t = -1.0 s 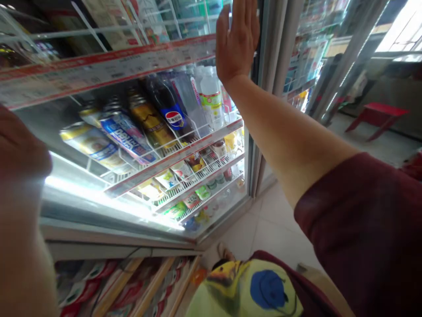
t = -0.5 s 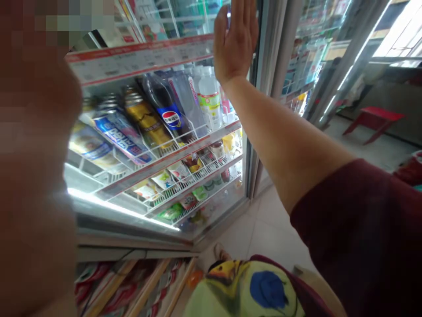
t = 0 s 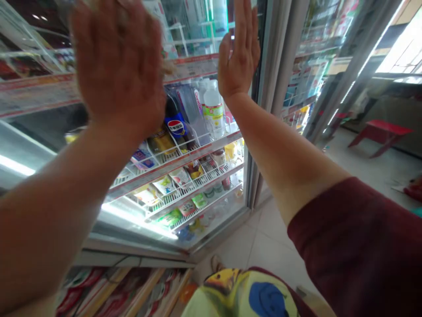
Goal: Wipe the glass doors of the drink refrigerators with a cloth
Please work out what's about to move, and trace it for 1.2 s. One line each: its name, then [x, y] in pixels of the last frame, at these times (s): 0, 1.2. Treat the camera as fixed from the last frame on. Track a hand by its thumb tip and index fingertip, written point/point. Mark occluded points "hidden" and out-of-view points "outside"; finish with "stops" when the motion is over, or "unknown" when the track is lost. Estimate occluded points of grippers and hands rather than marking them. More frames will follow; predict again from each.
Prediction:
beige cleaning cloth: [125, 40] outside
left hand: [158, 78]/[143, 16] outside
right hand: [233, 39]/[239, 2] [159, 82]/[165, 44]

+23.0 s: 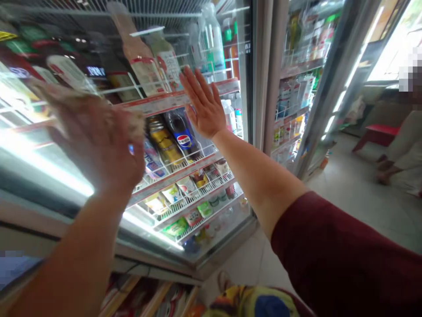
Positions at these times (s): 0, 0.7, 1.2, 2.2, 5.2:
beige cleaning cloth: hidden [151, 117] [138, 147] [108, 196] [123, 99]
right hand: [188, 105]/[178, 80] [188, 104]/[177, 80] [188, 105]/[179, 80] [189, 106]/[181, 80] [195, 102]/[188, 75]

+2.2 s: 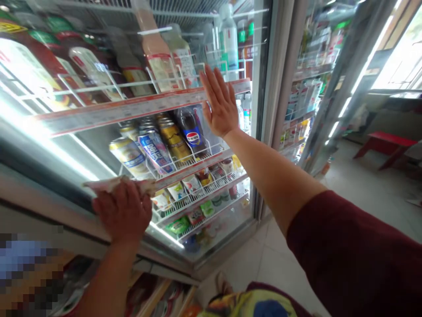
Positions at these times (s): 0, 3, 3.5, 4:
beige cleaning cloth: [120, 188] [144, 91] [132, 188] hidden
left hand: [146, 193]/[123, 176] [178, 135]/[173, 105] [156, 191]/[133, 178] unknown
right hand: [205, 102]/[199, 76] [211, 99]/[206, 71] stops

